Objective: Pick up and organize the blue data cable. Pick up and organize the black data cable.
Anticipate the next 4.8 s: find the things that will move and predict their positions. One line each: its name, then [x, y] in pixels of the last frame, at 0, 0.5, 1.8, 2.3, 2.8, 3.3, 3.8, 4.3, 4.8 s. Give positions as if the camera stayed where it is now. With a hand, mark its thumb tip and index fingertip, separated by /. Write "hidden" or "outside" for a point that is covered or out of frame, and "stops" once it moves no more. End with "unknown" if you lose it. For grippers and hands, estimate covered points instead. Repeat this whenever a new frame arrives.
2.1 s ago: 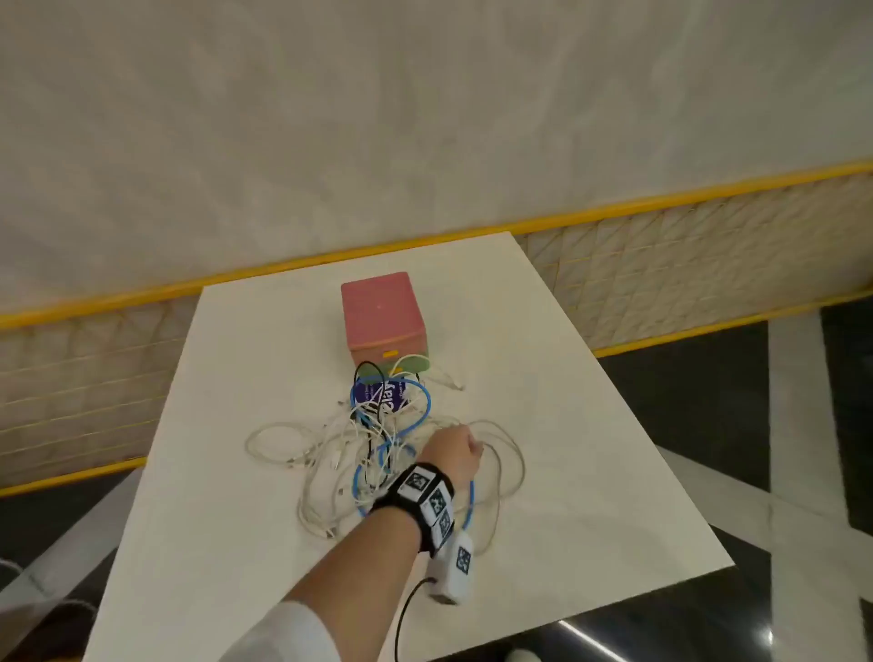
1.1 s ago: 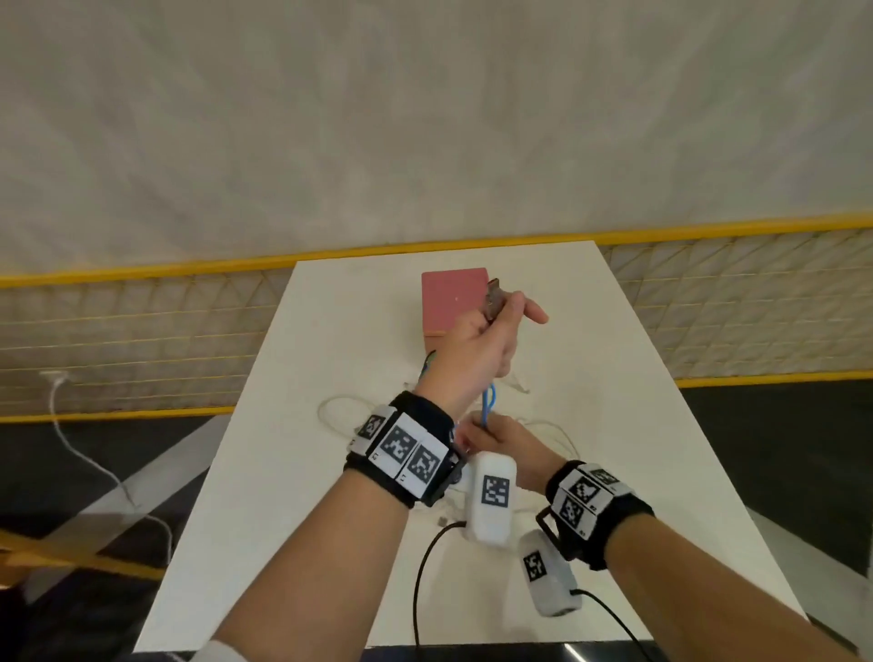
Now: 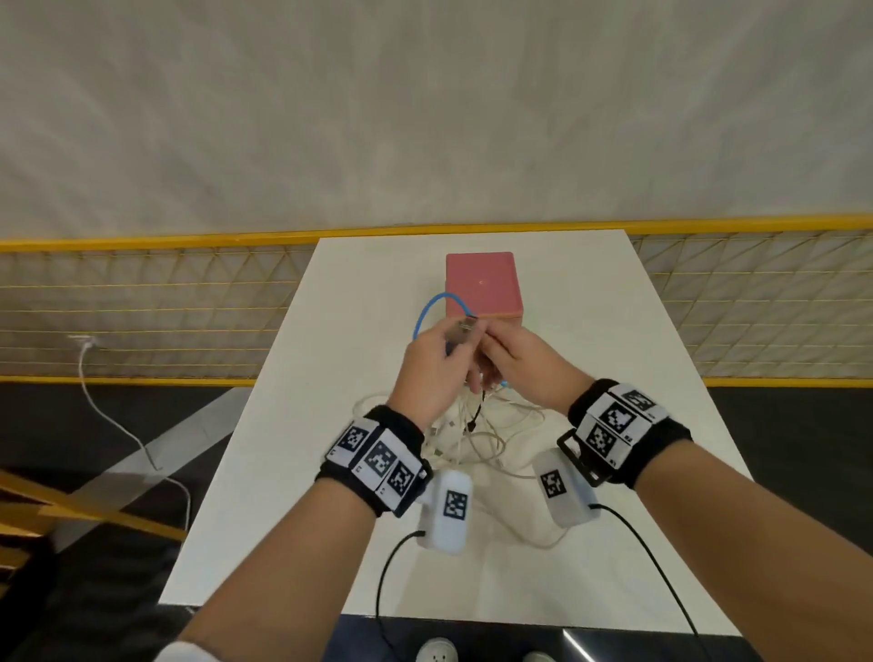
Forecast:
blue data cable: [439, 298] [485, 325] [475, 342] [460, 518] [450, 576] [457, 631] [417, 479] [393, 485] [392, 554]
black data cable: [479, 407] [479, 407] [479, 407] [479, 407] [479, 407] [479, 407] [479, 407] [446, 417] [448, 416]
left hand: [481, 322]/[485, 332] [495, 338]/[497, 337] [427, 261]/[438, 275] [443, 294]/[430, 330] [390, 187]/[406, 255] [400, 230]/[410, 289] [441, 342]/[453, 383] [416, 359]/[424, 382] [431, 350]/[450, 357]
right hand: [477, 329]/[465, 349] [485, 354]/[479, 378] [490, 369]/[478, 367] [465, 462]/[493, 477] [418, 481]/[431, 426] [409, 517]/[415, 552] [487, 479]/[483, 483] [467, 445]/[473, 437] [484, 371]/[480, 360]

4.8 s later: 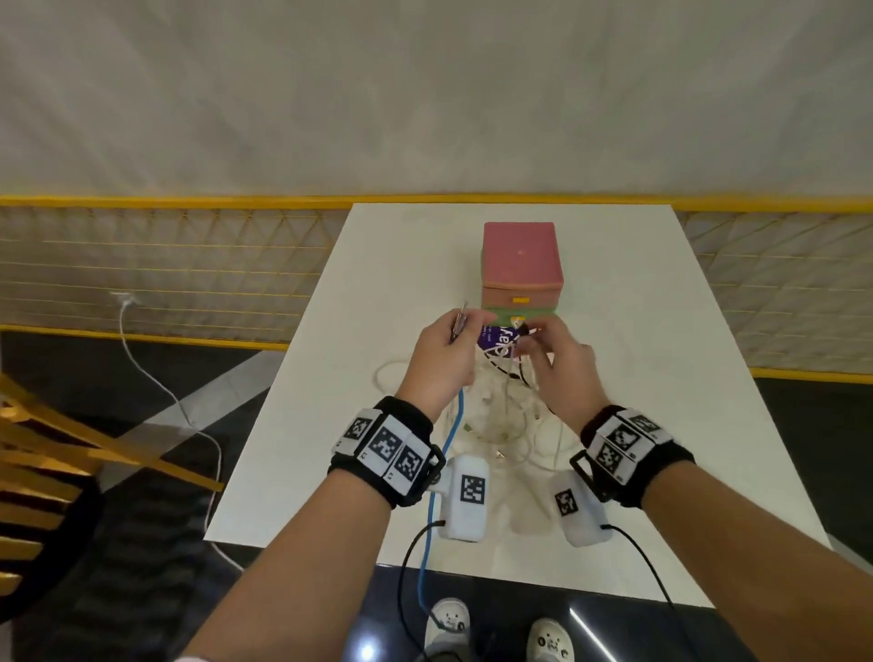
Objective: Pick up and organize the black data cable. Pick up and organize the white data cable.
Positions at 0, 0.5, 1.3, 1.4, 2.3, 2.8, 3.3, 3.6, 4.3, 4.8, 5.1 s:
blue data cable: [431, 508] [464, 489] [445, 503] [440, 510] [450, 559] [441, 577] [434, 568] [423, 569] [439, 525] [458, 507] [439, 515]
black data cable: [516, 369] [563, 324] [550, 301] [561, 283] [500, 453] [493, 497] [457, 463] [417, 459] [490, 455] [517, 537] [513, 543]
white data cable: [507, 416] [507, 416] [507, 416] [507, 416] [507, 416] [507, 416] [524, 403] [518, 404] [522, 418] [539, 411] [549, 385]
left hand: [477, 313]/[495, 322] [514, 260]/[523, 284] [472, 226]/[476, 252] [482, 233]/[479, 200] [523, 266]/[532, 277] [493, 300]/[500, 320] [458, 297]/[459, 336] [449, 300]/[451, 338] [496, 296]/[503, 316] [478, 240]/[491, 273] [518, 265]/[514, 258]
right hand: [526, 338]/[523, 328] [528, 331]/[521, 342] [540, 340]/[535, 354] [544, 329]/[533, 341] [510, 396]/[500, 354] [550, 425]/[514, 424] [457, 431]/[460, 424] [477, 425]/[475, 416] [498, 346]/[508, 330] [500, 374]/[496, 381] [534, 343]/[527, 363]

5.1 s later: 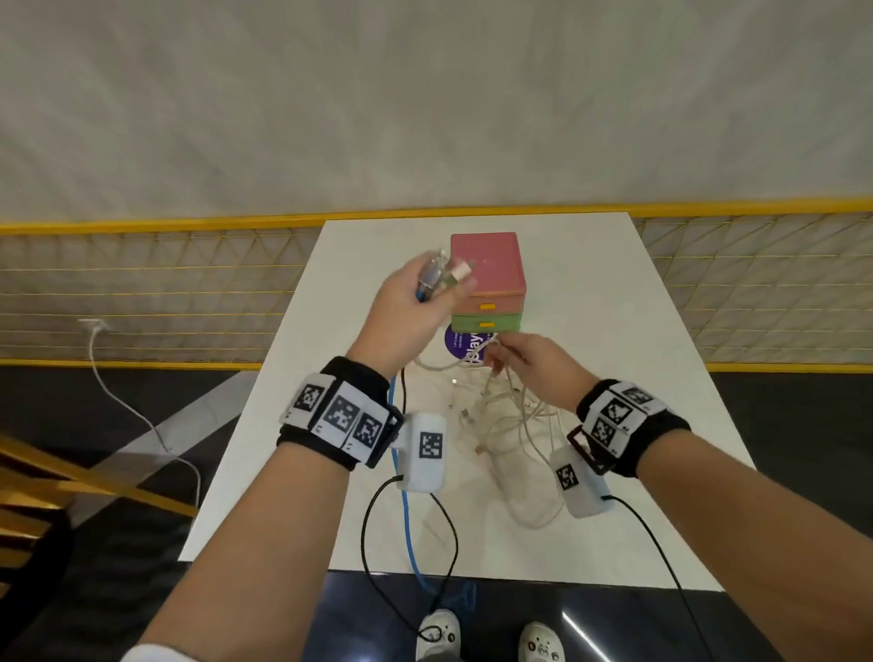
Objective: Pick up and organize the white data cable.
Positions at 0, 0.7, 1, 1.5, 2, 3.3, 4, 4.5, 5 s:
blue data cable: [405, 512] [412, 529] [416, 526] [412, 527] [403, 530] [422, 531] [412, 525] [414, 546] [400, 544]
black data cable: [443, 510] [419, 539] [421, 533] [419, 534] [409, 537] [427, 534] [405, 406] [414, 403] [408, 535]
white data cable: [488, 375] [514, 375] [512, 380] [507, 373] [492, 389] [504, 301] [495, 404] [483, 484] [470, 487]
left hand: [469, 272]/[466, 266] [505, 302]/[501, 277] [499, 277]/[484, 288] [491, 282]/[493, 261] [491, 295]/[493, 275] [475, 276]/[466, 288] [444, 272]/[432, 251] [440, 236]/[467, 267] [417, 225]/[438, 258]
right hand: [495, 345]/[489, 364] [503, 315]/[492, 327] [486, 325]/[477, 302] [497, 307]/[483, 316] [491, 324]/[477, 329] [524, 323]/[507, 326] [472, 343]/[462, 343] [424, 393]/[397, 355] [433, 362]/[425, 351]

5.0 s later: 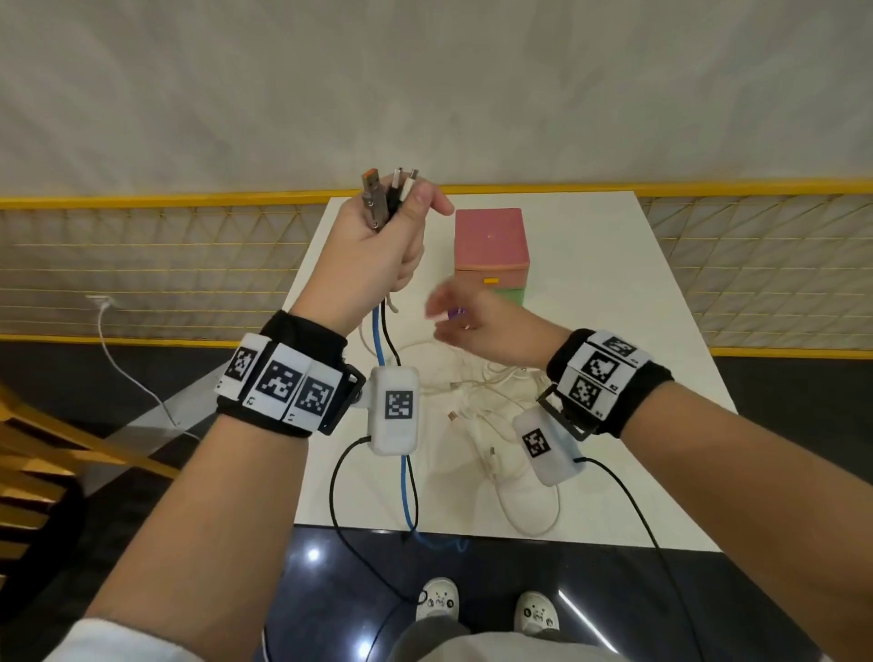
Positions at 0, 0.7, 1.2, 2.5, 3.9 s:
blue data cable: [404, 485] [402, 484] [407, 500] [393, 489] [403, 503]
black data cable: [412, 478] [412, 484] [415, 503] [404, 496] [412, 511]
white data cable: [471, 403] [451, 380] [459, 401] [477, 275] [480, 401]
left hand: [423, 182]/[443, 215] [399, 171]/[423, 203] [421, 190]/[444, 222] [389, 228]/[391, 230] [471, 272]/[492, 262]
right hand: [436, 326]/[429, 316] [431, 348]/[428, 375] [431, 351]/[429, 384] [514, 293]/[517, 322] [491, 382]/[518, 343]

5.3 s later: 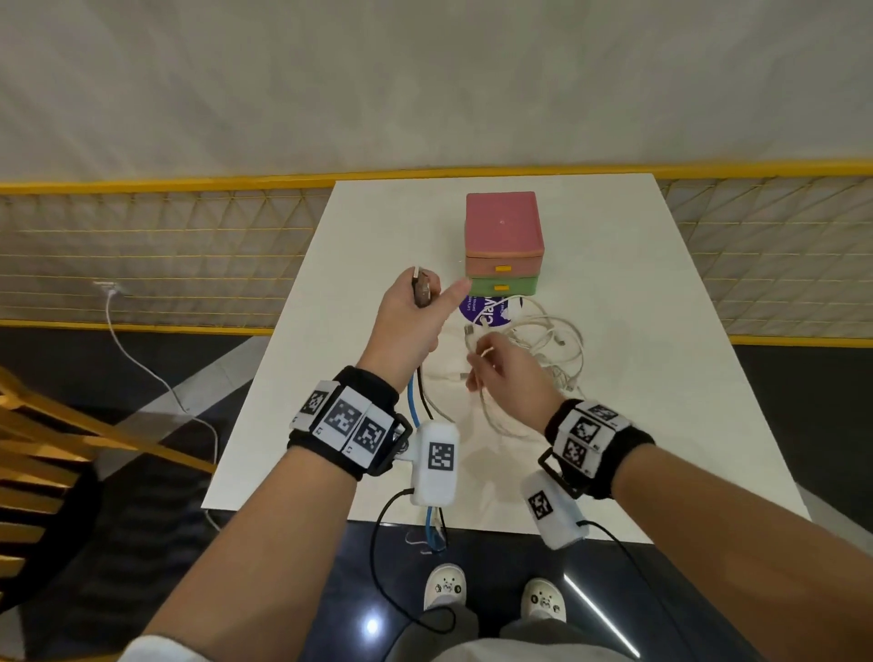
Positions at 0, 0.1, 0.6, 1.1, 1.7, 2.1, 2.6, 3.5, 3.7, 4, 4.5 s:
blue data cable: [413, 410] [431, 518] [447, 509] [448, 503] [444, 508] [445, 487] [442, 491] [433, 487] [441, 495] [440, 496] [448, 503]
black data cable: [426, 407] [430, 407] [466, 398] [457, 522] [449, 517] [452, 495] [447, 505] [441, 495] [448, 502] [446, 504] [453, 511]
white data cable: [439, 412] [443, 411] [472, 401] [465, 458] [455, 532] hidden hidden hidden hidden hidden [459, 506]
white data cable: [491, 416] [507, 397] [531, 404] [525, 341] [526, 349] [521, 261] [528, 273] [533, 231] [529, 145] [511, 255] [548, 494]
left hand: [459, 276]/[436, 295] [475, 284]/[461, 286] [496, 254]/[486, 289] [533, 302]/[520, 322] [536, 278]/[528, 234] [482, 219]/[476, 225] [499, 250]/[491, 264] [471, 223]/[465, 200] [508, 248]/[450, 144] [473, 222]/[413, 140] [510, 217]/[497, 165]
right hand: [473, 354]/[476, 360] [481, 328]/[481, 337] [498, 323]/[490, 332] [547, 286]/[545, 311] [535, 281]/[524, 300] [539, 299]/[535, 320] [537, 294]/[532, 310] [546, 282]/[536, 291] [537, 243]/[524, 248] [524, 284]/[514, 299] [453, 375]/[444, 344]

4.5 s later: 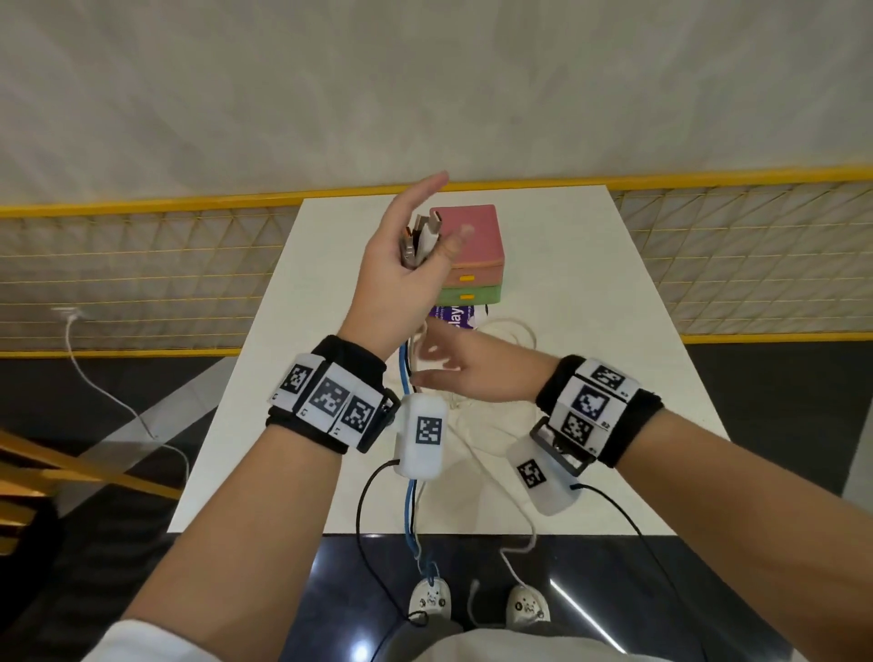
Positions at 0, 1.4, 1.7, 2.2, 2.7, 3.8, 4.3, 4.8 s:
blue data cable: [408, 502] [352, 420] [339, 414] [396, 462] [423, 472] [397, 458] [400, 463] [393, 473]
black data cable: [413, 510] [355, 415] [343, 411] [381, 442] [429, 481] [402, 467] [405, 469] [401, 480]
white data cable: [419, 505] [372, 413] [359, 408] [425, 389] [439, 485] [408, 482] [410, 482] [407, 496]
white data cable: [498, 485] [403, 492] [390, 490] [411, 511] [440, 528] [420, 541] [429, 542] [425, 551]
white data cable: [494, 416] [461, 357] [472, 356] [459, 350] [477, 313] [465, 207] [474, 215] [469, 198]
left hand: [455, 228]/[441, 180] [349, 284]/[355, 318] [361, 291]/[347, 314] [459, 263]/[461, 279] [401, 176]/[405, 214] [408, 175]/[377, 137] [412, 183]/[402, 205] [404, 161]/[391, 180]
right hand: [413, 380]/[405, 351] [412, 390]/[400, 377] [400, 364]/[398, 368] [454, 293]/[478, 290] [495, 336]/[490, 360] [493, 247]/[482, 259] [513, 249]/[505, 267] [495, 233]/[496, 251]

